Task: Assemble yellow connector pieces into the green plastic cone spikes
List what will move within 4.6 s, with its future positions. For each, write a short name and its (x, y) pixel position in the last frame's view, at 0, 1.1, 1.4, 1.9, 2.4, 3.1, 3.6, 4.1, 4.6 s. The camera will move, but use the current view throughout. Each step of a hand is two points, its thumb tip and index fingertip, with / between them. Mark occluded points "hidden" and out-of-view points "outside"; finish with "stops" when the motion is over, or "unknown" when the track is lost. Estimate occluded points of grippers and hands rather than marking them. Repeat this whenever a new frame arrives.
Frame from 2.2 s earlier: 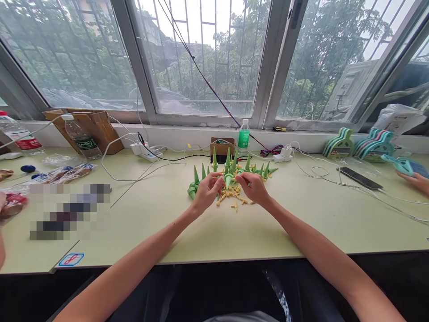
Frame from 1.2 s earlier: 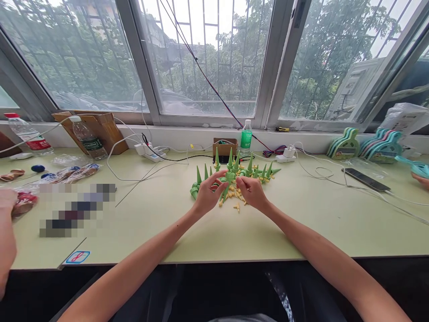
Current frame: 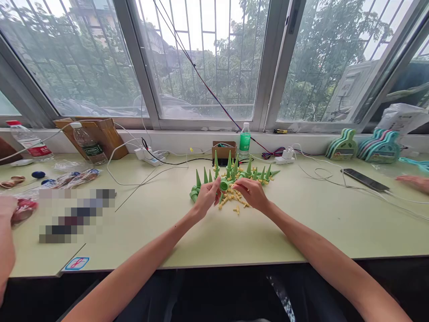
green plastic cone spike: (223, 186) (228, 182) (230, 183) (229, 188) (231, 186) (230, 194) (229, 184) (227, 189) (229, 185)
left hand: (221, 178)/(223, 194) (225, 181)/(226, 194) (230, 187)/(229, 194) (232, 193)/(234, 189) (227, 185)/(226, 181) (233, 193)/(229, 188) (226, 184)/(225, 181) (225, 182)/(228, 198) (231, 193)/(230, 193)
right hand: (234, 187)/(235, 189) (236, 188)/(233, 187) (237, 186)/(235, 187) (236, 185)/(246, 195) (238, 182)/(241, 190) (236, 186)/(244, 195) (236, 184)/(240, 193) (235, 186)/(237, 194) (235, 186)/(242, 195)

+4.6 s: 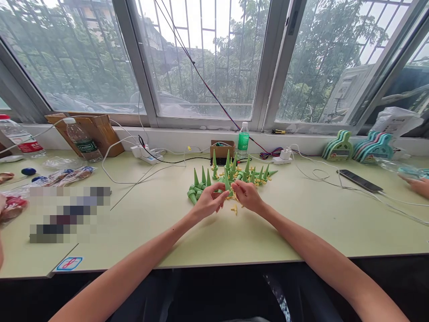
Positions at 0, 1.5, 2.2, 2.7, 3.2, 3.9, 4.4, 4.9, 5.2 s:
green plastic cone spike: (227, 184) (224, 192) (227, 196) (226, 193) (227, 187) (225, 190) (227, 188) stops
left hand: (229, 192)/(228, 192) (226, 185)/(225, 185) (229, 192)/(224, 189) (228, 190)/(225, 188) (229, 193)/(227, 192) (223, 182)/(225, 196) (227, 188)/(227, 194) (229, 194)/(228, 191) (229, 193)/(228, 191)

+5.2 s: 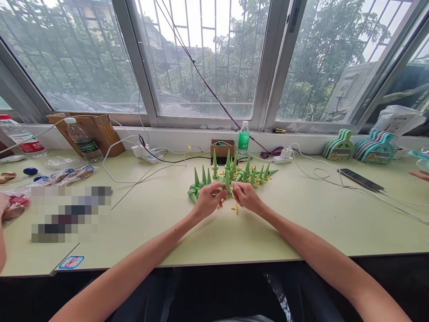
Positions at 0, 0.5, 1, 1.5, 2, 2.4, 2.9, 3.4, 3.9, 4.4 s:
green plastic cone spike: (228, 185) (227, 188) (226, 190) (228, 187) (228, 186) (225, 187) (224, 203) (225, 206) stops
right hand: (232, 183)/(238, 197) (231, 186)/(238, 197) (231, 188)/(238, 198) (226, 194)/(237, 199) (224, 195)/(237, 199) (232, 184)/(242, 194) (236, 180)/(241, 191) (231, 186)/(237, 193) (231, 193)/(230, 195) (232, 195)/(232, 198)

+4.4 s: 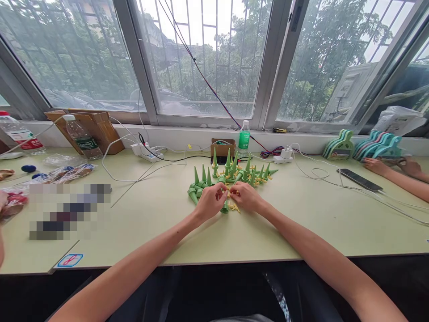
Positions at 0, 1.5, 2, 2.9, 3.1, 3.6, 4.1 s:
right hand: (231, 194)/(232, 197) (228, 189)/(228, 189) (229, 187)/(230, 190) (227, 189)/(227, 190) (228, 189)/(227, 189) (231, 185)/(230, 187) (231, 186)/(230, 188)

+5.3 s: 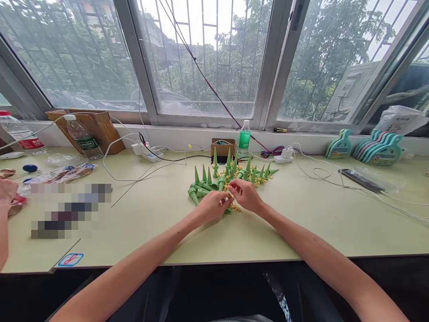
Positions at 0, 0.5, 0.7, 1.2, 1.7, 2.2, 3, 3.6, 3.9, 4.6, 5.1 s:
green plastic cone spike: (227, 209) (228, 208) (228, 207) (225, 201) (223, 196) (221, 193) (222, 194) (223, 195) (224, 193) stops
left hand: (232, 199)/(231, 207) (232, 199)/(232, 203) (231, 198)/(231, 201) (228, 191)/(228, 194) (224, 187)/(223, 187) (222, 184)/(221, 184) (224, 185)/(223, 185) (225, 185)/(225, 185) (227, 187)/(228, 187) (229, 190)/(227, 184) (230, 193)/(228, 185)

